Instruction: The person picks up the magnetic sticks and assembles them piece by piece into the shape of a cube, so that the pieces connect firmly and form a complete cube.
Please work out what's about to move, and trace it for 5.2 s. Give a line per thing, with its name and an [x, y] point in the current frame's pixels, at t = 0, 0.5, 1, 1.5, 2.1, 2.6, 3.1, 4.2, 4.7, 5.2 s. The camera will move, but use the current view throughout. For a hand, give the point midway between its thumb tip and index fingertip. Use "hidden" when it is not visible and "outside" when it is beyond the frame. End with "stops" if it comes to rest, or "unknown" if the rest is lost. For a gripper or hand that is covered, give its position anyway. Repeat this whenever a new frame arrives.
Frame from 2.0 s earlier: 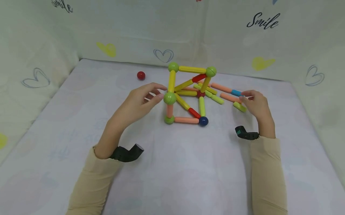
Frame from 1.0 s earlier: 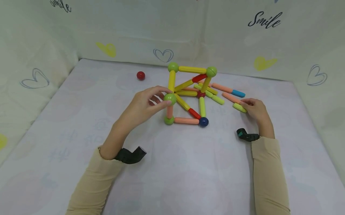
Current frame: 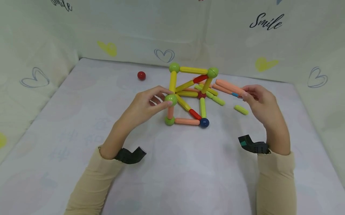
long pink magnetic stick: [231, 88] [200, 99] [194, 102] stops
red magnetic ball: [141, 76] [141, 76] [141, 76] [141, 76] [141, 76] [141, 76] [141, 76] [173, 131] [191, 132] [193, 131]
left hand: [170, 99] [170, 100] [170, 100] [165, 93] [134, 76] [138, 72] [138, 74] [170, 132] [193, 133] [195, 132]
right hand: [242, 90] [212, 100] [205, 103] stops

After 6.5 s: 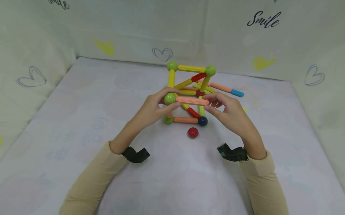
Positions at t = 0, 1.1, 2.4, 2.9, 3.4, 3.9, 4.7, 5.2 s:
red magnetic ball: [193, 133] [193, 133] [212, 112] [215, 104] stops
right hand: [203, 103] [194, 129] [211, 112] [215, 103] [215, 102] [216, 103] [223, 93] [226, 89]

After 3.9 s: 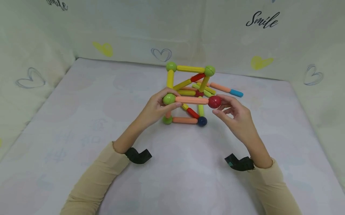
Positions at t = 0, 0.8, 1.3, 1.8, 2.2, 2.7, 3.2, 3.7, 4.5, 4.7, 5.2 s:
long pink magnetic stick: [220, 88] [220, 88] [220, 87] [222, 90] [226, 86] [212, 112] [209, 113] stops
right hand: [215, 103] [223, 93] [225, 89] [225, 93] [226, 92] [210, 111] [206, 115] [203, 117] [214, 101] [211, 94] [206, 94]

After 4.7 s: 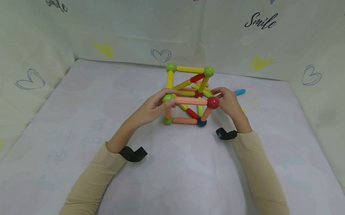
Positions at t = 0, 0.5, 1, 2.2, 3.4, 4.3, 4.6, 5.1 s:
long lime green magnetic stick: [202, 91] [201, 91] [204, 91] [228, 97] [182, 117] stops
right hand: [211, 95] [206, 95] [210, 96] [236, 103] [186, 117] [231, 105] [245, 99] [245, 91]

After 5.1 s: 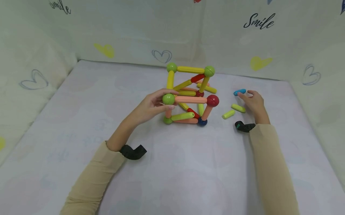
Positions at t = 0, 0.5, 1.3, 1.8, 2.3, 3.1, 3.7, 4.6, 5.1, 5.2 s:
short blue magnetic stick: [240, 92] [240, 92] [241, 97] [210, 117] [201, 114] [215, 116] [204, 117] [200, 108] stops
right hand: [246, 91] [243, 89] [243, 94] [214, 117] [204, 114] [208, 116] [201, 117] [195, 112] [202, 116] [206, 116]

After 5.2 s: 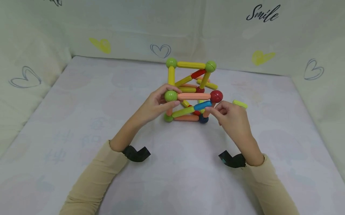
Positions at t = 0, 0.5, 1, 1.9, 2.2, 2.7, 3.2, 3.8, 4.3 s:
magnetic stick cube frame: [189, 92] [189, 92] [189, 92] [188, 93] [185, 93] [182, 93] [182, 94] [179, 95] [183, 92]
long pink magnetic stick: [194, 96] [194, 96] [194, 96] [189, 99] [180, 99] [172, 97] [172, 97] [162, 94] [163, 80]
red magnetic ball: [216, 96] [216, 96] [217, 98] [212, 106] [201, 110] [190, 111] [190, 111] [172, 112] [161, 99]
long pink magnetic stick: [207, 112] [207, 112] [207, 112] [205, 116] [195, 119] [187, 121] [187, 121] [172, 122] [163, 110]
long lime green magnetic stick: [183, 112] [183, 112] [183, 112] [179, 112] [171, 110] [165, 108] [165, 108] [158, 104] hidden
short blue magnetic stick: [203, 106] [202, 105] [202, 105] [197, 109] [187, 110] [178, 110] [178, 110] [164, 108] hidden
left hand: [178, 97] [178, 97] [177, 97] [164, 103] [158, 98] [152, 110] [186, 130] [171, 128] [162, 118]
right hand: [208, 113] [212, 98] [211, 100] [202, 115] [193, 119] [199, 110] [207, 97] [202, 105] [199, 110]

